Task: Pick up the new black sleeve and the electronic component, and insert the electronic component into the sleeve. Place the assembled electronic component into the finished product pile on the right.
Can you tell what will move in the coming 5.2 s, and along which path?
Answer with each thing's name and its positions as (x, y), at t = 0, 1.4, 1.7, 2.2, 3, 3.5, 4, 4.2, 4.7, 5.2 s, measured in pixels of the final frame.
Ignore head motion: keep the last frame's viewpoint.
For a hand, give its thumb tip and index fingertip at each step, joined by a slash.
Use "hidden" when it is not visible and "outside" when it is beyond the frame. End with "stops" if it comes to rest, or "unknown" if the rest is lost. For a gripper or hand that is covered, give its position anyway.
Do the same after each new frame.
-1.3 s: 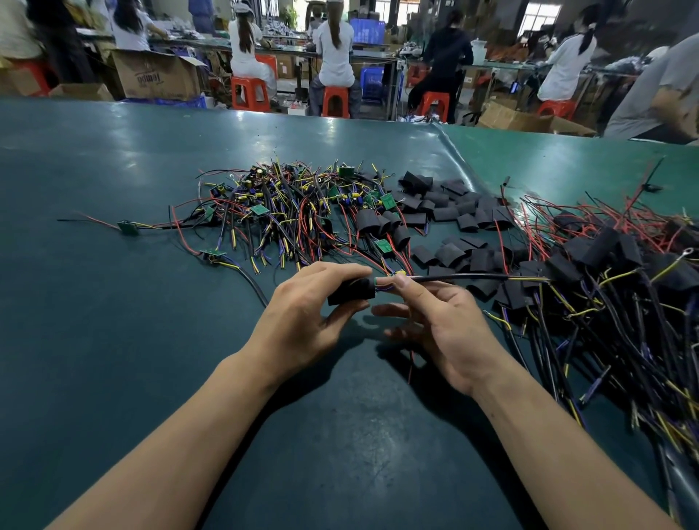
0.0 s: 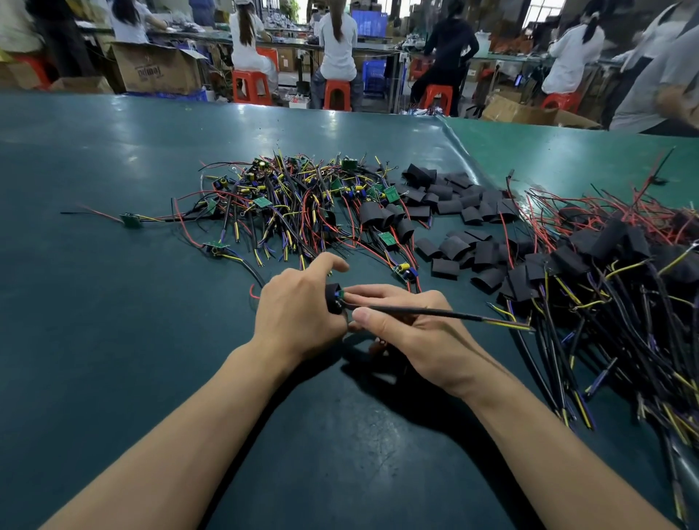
black heat-shrink sleeve: (334, 297) (343, 295) (343, 295) (347, 297) (343, 294) (350, 303) (350, 293) (379, 272) (384, 278) hidden
small circuit board with wires: (343, 298) (359, 292) (358, 289) (363, 295) (355, 290) (360, 299) (366, 290) (401, 271) (406, 277) hidden
left hand: (355, 308)/(349, 263) (349, 300)/(325, 303) (351, 302)/(329, 305) (349, 303)/(335, 301) (343, 301)/(333, 291) (357, 300)/(353, 296) (368, 297)/(358, 270) (354, 285)/(344, 264) (339, 265)/(333, 242) (322, 278)/(303, 260)
right hand: (358, 314)/(344, 298) (370, 295)/(366, 296) (374, 289)/(367, 289) (371, 298)/(371, 298) (367, 296)/(366, 299) (360, 307)/(358, 307) (370, 292)/(367, 297) (405, 270)/(402, 276) (381, 278)/(380, 285) (459, 241)/(439, 267)

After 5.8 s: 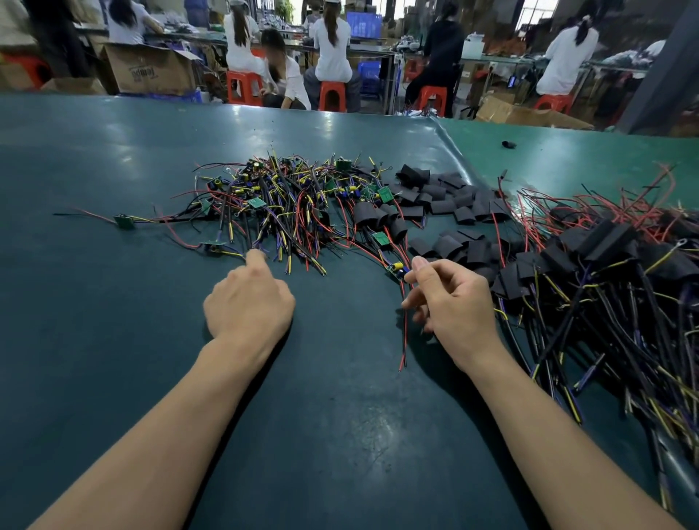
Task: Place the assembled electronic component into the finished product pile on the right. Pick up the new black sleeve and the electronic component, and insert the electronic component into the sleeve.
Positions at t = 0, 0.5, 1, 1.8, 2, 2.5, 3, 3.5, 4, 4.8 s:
black heat-shrink sleeve: (436, 269) (436, 269) (436, 269) (412, 323) (400, 354) (375, 344) (387, 356) (362, 304) (343, 279) (353, 291)
small circuit board with wires: (212, 249) (259, 234) (458, 252) (404, 285) (396, 285) (450, 255) (451, 250) (453, 260) (471, 258) (448, 264)
left hand: (265, 278)/(257, 264) (309, 266)/(309, 236) (369, 286)/(367, 291) (383, 315)/(377, 315) (396, 330)/(383, 312) (360, 341)/(390, 322) (389, 363)/(399, 352) (372, 313)/(371, 286) (352, 286)/(349, 262) (360, 302)/(363, 275)
right hand: (417, 261)/(407, 284) (406, 270)/(403, 279) (479, 237)/(477, 221) (425, 259)/(407, 276) (415, 261)/(401, 276) (460, 248)/(458, 243) (443, 247)/(454, 239) (449, 245)/(457, 241) (447, 257)/(460, 233) (426, 252)/(428, 254)

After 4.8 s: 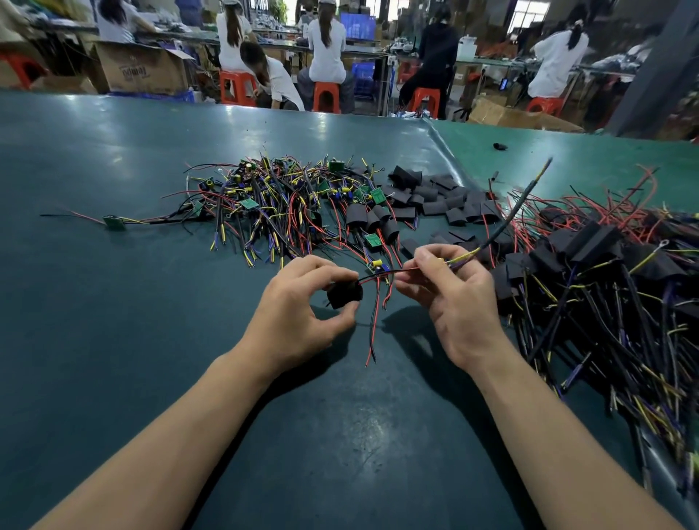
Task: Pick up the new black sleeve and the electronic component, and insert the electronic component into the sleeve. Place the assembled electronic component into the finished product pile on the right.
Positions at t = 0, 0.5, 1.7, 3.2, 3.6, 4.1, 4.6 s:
black heat-shrink sleeve: (344, 293) (359, 294) (353, 286) (366, 287) (381, 261) hidden hidden
small circuit board with wires: (437, 266) (408, 279) (375, 276) (379, 277) (396, 266) hidden hidden
left hand: (352, 303)/(354, 277) (367, 303)/(365, 276) (363, 292)/(357, 270) (366, 290)/(364, 263) (358, 277)/(360, 255) (343, 277)/(346, 263) (338, 290)/(325, 272)
right hand: (416, 253)/(418, 256) (411, 266)/(398, 271) (388, 281)/(392, 272) (380, 287)/(384, 282) (389, 266)/(391, 271) (466, 245)/(452, 247) (391, 282)/(388, 261)

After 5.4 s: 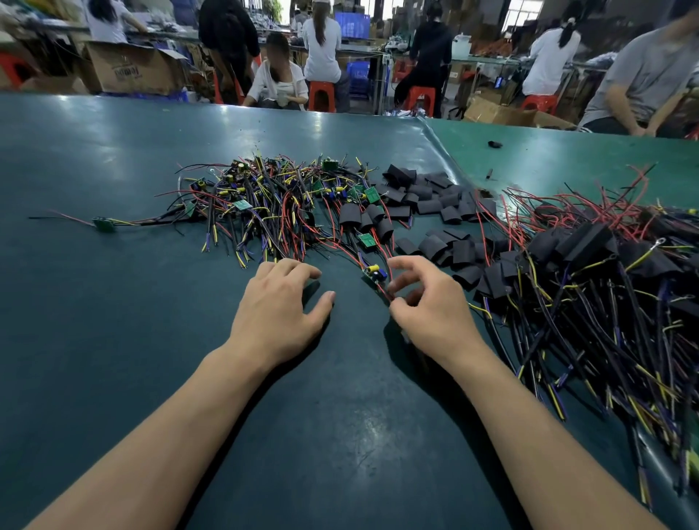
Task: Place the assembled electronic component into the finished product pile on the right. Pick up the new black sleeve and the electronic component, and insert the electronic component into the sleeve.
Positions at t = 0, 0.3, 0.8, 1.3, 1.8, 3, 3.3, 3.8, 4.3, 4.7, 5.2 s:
black heat-shrink sleeve: (406, 246) (406, 246) (406, 246) (430, 248) (410, 242) (331, 272) (335, 277) (335, 276) (335, 278) (332, 274) (319, 273)
small circuit board with wires: (376, 274) (377, 293) (421, 287) (506, 261) (491, 270) (446, 263) (467, 251) (461, 264) (465, 274) (457, 268) (443, 265)
left hand: (331, 291)/(317, 273) (350, 307)/(347, 295) (346, 306)/(344, 303) (414, 254)/(427, 230) (413, 251)/(416, 236) (336, 285)/(337, 250) (339, 290)/(344, 257) (339, 288)/(341, 257) (337, 293)/(345, 260) (337, 287)/(339, 257) (330, 278)/(322, 259)
right hand: (400, 302)/(384, 265) (413, 302)/(389, 265) (407, 264)/(413, 247) (481, 230)/(493, 225) (504, 238)/(474, 218) (423, 246)/(456, 252) (474, 227)/(467, 229) (458, 242)/(455, 247) (465, 251)/(459, 262) (452, 246)/(450, 250) (434, 248)/(431, 246)

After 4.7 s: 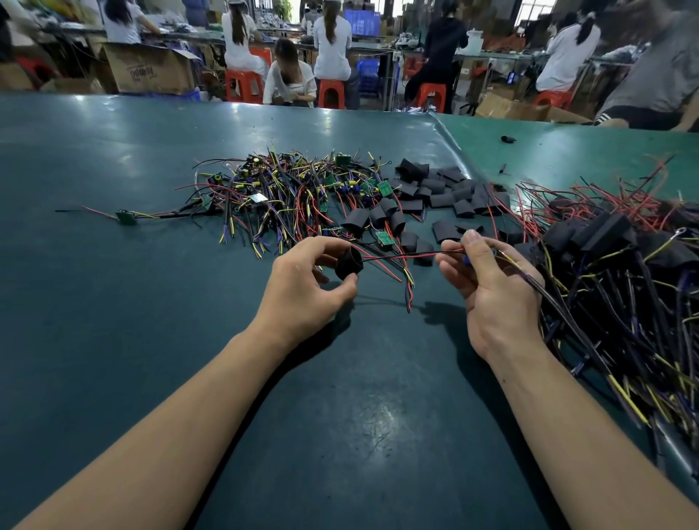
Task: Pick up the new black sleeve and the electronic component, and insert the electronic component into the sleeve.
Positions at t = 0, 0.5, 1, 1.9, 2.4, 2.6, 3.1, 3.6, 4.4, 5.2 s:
black heat-shrink sleeve: (348, 262) (335, 262) (337, 259) (338, 260) (353, 264) (375, 276) (381, 284) (371, 273) stops
small circuit board with wires: (473, 256) (461, 251) (465, 252) (471, 261) (458, 250) (424, 268) (406, 272) (397, 269) (393, 274) (388, 273)
left hand: (352, 276)/(355, 247) (345, 267)/(338, 249) (344, 267)/(337, 245) (343, 269)/(341, 246) (353, 277)/(360, 255) (373, 287)/(376, 257) (381, 294)/(383, 269) (368, 284)/(372, 268) (376, 292)/(376, 293) (384, 290)/(382, 268)
right hand: (467, 235)/(464, 239) (449, 236)/(447, 235) (449, 239)/(448, 238) (449, 249)/(445, 253) (432, 235)/(436, 239) (414, 255)/(411, 259) (417, 255)/(418, 258) (407, 268)/(408, 263) (405, 273)/(409, 264) (394, 274)/(401, 273)

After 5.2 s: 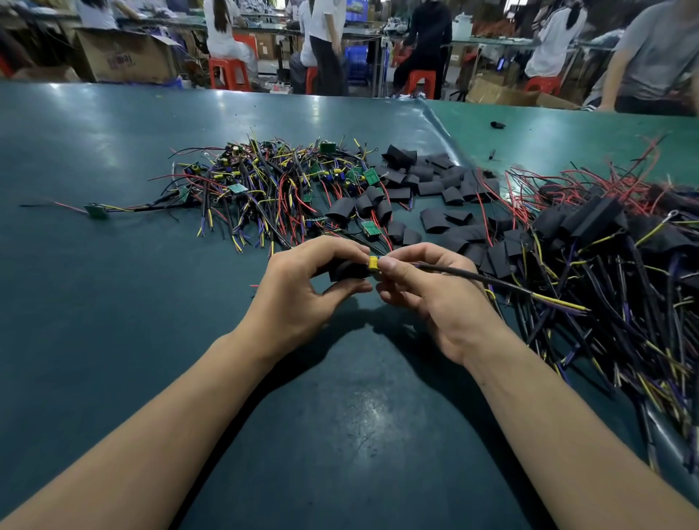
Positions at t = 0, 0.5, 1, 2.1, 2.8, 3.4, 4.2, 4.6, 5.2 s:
black heat-shrink sleeve: (349, 269) (352, 267) (376, 257) (370, 280) (329, 282) (327, 283) (333, 282) (337, 281) (336, 290)
small circuit board with wires: (371, 264) (375, 261) (397, 253) (388, 273) (342, 278) (338, 281) (347, 278) (348, 278) (341, 289)
left hand: (368, 283)/(365, 260) (382, 293)/(368, 240) (363, 269)/(357, 246) (368, 295)/(371, 269) (339, 282)/(318, 288) (347, 288)/(330, 282) (331, 286)/(328, 280) (338, 287)/(335, 276) (332, 291)/(332, 284)
right hand: (378, 266)/(385, 264) (382, 258)/(387, 260) (402, 246)/(408, 247) (388, 266)/(395, 269) (353, 278)/(358, 281) (353, 288)/(355, 289) (355, 279)/(361, 282) (352, 281)/(360, 283) (343, 290)/(347, 289)

